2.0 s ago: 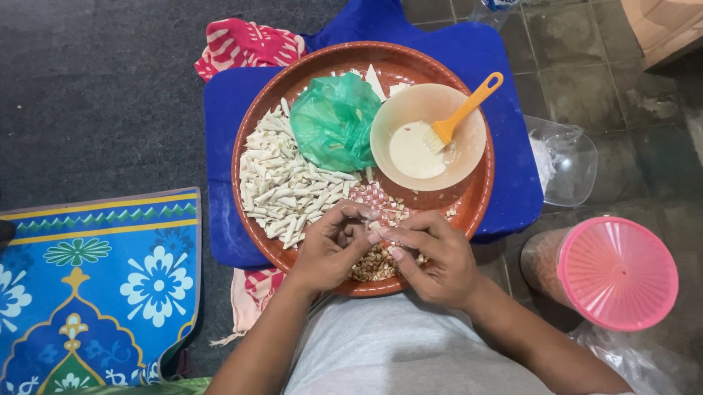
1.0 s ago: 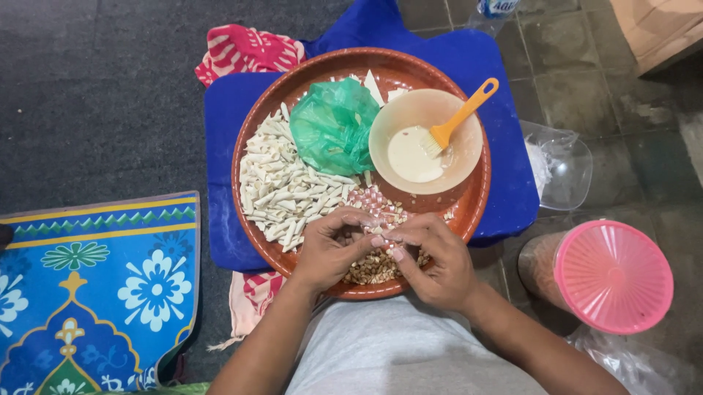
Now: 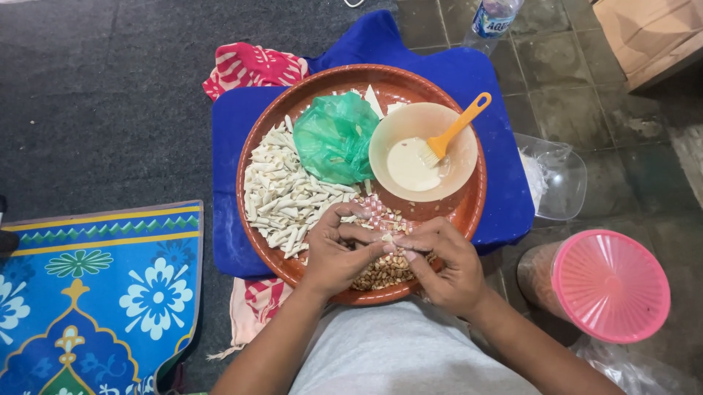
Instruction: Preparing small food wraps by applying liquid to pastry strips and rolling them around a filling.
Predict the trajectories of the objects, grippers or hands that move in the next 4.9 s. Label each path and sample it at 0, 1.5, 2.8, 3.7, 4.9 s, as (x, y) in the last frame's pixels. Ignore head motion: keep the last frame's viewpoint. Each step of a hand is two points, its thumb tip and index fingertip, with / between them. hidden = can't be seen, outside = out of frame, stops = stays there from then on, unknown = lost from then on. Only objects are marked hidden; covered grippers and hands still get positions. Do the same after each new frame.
green plastic bag: (336, 137) (336, 137) (336, 137) (349, 138) (341, 123)
small pastry strip: (387, 239) (303, 223) hidden hidden hidden
left hand: (388, 247)/(363, 218) (303, 226)/(276, 202) (274, 232)/(259, 220) (343, 134)/(338, 135) (315, 137)/(309, 139)
right hand: (404, 252)/(397, 242) (401, 255)/(401, 229) (407, 243)/(404, 234) (356, 199)/(350, 187) (337, 147)/(344, 145)

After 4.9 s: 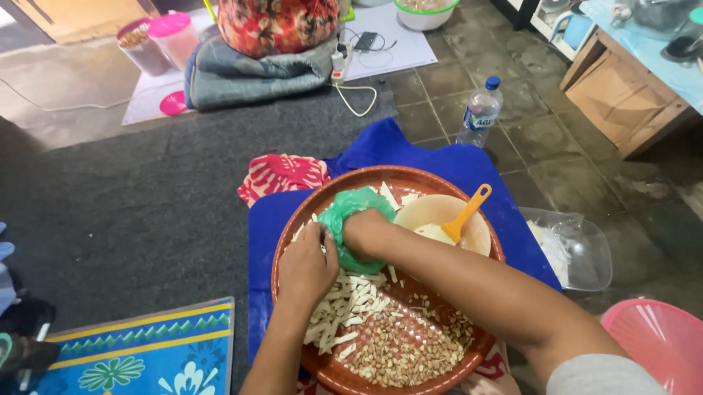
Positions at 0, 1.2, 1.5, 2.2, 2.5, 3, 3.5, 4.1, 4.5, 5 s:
small pastry strip: hidden (357, 217) (362, 215) (382, 323) (389, 360) (354, 341) (358, 319) (383, 316) (394, 308) (404, 292)
left hand: (329, 238)/(324, 240) (311, 231)/(306, 229) (317, 229)/(312, 224) (378, 349)/(369, 312) (386, 369)/(382, 361) (356, 348)/(353, 332) (357, 327)/(346, 317) (383, 330)/(371, 318) (392, 320)/(389, 318) (404, 301)/(399, 298)
right hand: (350, 240)/(356, 237) (361, 213)/(362, 209) (368, 209)/(366, 206) (394, 324)/(388, 312) (407, 353)/(400, 346) (409, 310)/(407, 301) (400, 325)/(401, 311) (396, 328)/(394, 319) (405, 320)/(404, 311) (419, 309)/(416, 300)

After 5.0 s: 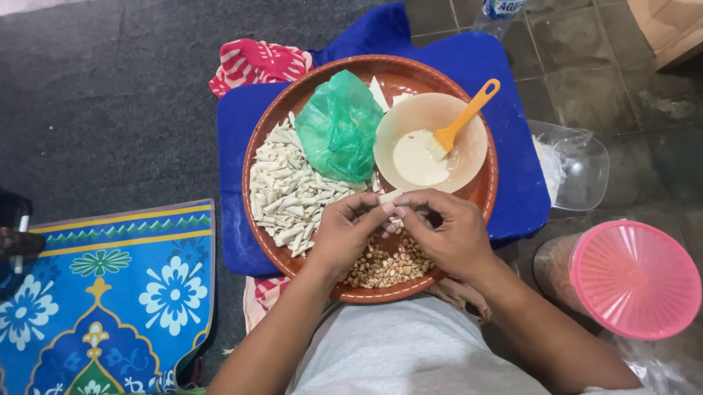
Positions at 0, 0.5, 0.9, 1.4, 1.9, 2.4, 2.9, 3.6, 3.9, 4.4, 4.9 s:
orange pastry brush: (461, 120) (458, 120) (455, 140) (462, 136) (456, 143) (455, 156) (464, 151) (461, 143) stops
small pastry strip: (389, 197) (393, 169) (394, 134) (405, 139) (406, 139) (405, 138) (406, 138) (410, 156) (422, 158) (420, 160) (429, 163)
left hand: (388, 207)/(385, 205) (389, 170)/(390, 171) (392, 136)/(388, 141) (402, 139)/(397, 144) (405, 139)/(400, 147) (399, 134)/(394, 141) (403, 137)/(398, 144) (408, 154)/(405, 162) (412, 161)/(406, 167) (416, 163)/(412, 166) (415, 164)/(417, 163)
right hand: (401, 213)/(399, 205) (468, 107)/(492, 85) (459, 128)/(464, 131) (482, 144)/(482, 138) (478, 149)/(477, 149) (478, 161)/(479, 160) (486, 154)/(487, 149) (465, 143)/(472, 133) (442, 161)/(442, 153) (430, 168)/(434, 158) (436, 171)/(440, 161)

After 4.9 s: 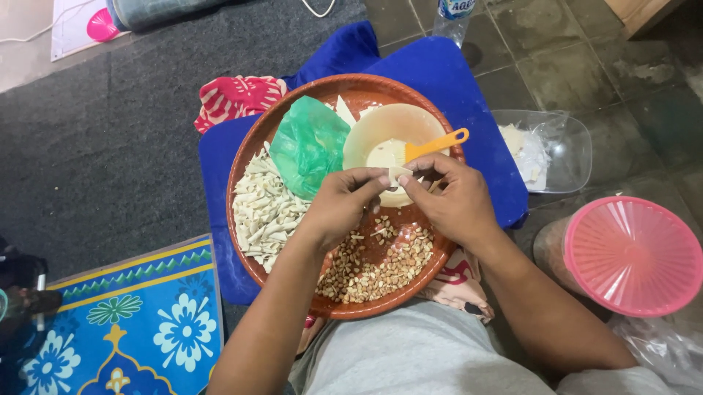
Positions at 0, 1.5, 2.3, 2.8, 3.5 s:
small pastry strip: (399, 176) (400, 171) (403, 189) (400, 192) (391, 203)
left hand: (384, 179)/(389, 176) (398, 174)/(397, 175) (408, 194)/(389, 188) (402, 190)/(393, 187) (392, 199)/(385, 195)
right hand: (407, 182)/(410, 172) (411, 181)/(413, 174) (409, 199)/(406, 186) (416, 206)/(402, 179) (436, 205)/(424, 192)

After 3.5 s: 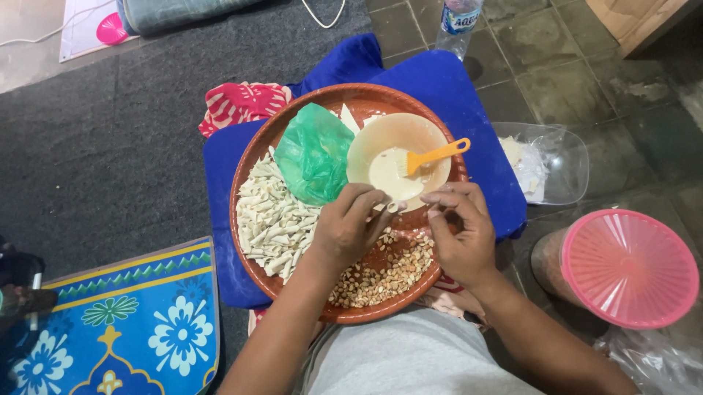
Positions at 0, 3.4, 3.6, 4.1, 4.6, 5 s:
small pastry strip: (391, 206) (326, 260) (308, 257) (284, 253) (302, 246) (313, 244)
left hand: (392, 202)/(386, 198) (334, 271)/(326, 262) (322, 262)/(305, 261) (300, 251)/(283, 256) (312, 249)/(299, 249) (318, 256)/(310, 247)
right hand: (433, 210)/(422, 197) (352, 236)/(359, 229) (377, 219)/(391, 203) (418, 226)/(421, 206) stops

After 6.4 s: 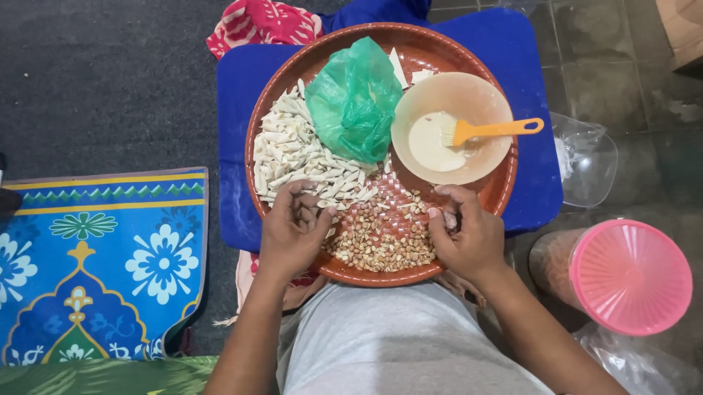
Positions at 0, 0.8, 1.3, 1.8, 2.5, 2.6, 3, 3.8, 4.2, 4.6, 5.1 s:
green plastic bag: (354, 100) (354, 100) (354, 100) (357, 94) (319, 102) (316, 103) (335, 98) (333, 98) (339, 96) (347, 83) (351, 78)
small pastry strip: hidden hidden hidden hidden hidden hidden hidden hidden (357, 86) (398, 122) (403, 145)
left hand: (332, 211)/(311, 189) (330, 218)/(323, 207) (338, 167)/(332, 147) (364, 111)/(342, 91) (291, 61)/(286, 45) (284, 56)/(278, 43) (315, 48)/(310, 37) (314, 49)/(310, 42) (305, 60)/(300, 56) (366, 123)/(367, 83) (407, 168)/(396, 139)
right hand: (435, 214)/(441, 192) (433, 215)/(440, 192) (422, 224)/(424, 196) (394, 148)/(394, 125) (341, 106)/(337, 83) (337, 106)/(341, 90) (343, 107)/(349, 100) (347, 91)/(350, 91) (371, 79)/(364, 72) (415, 116)/(407, 101) (409, 146)/(407, 127)

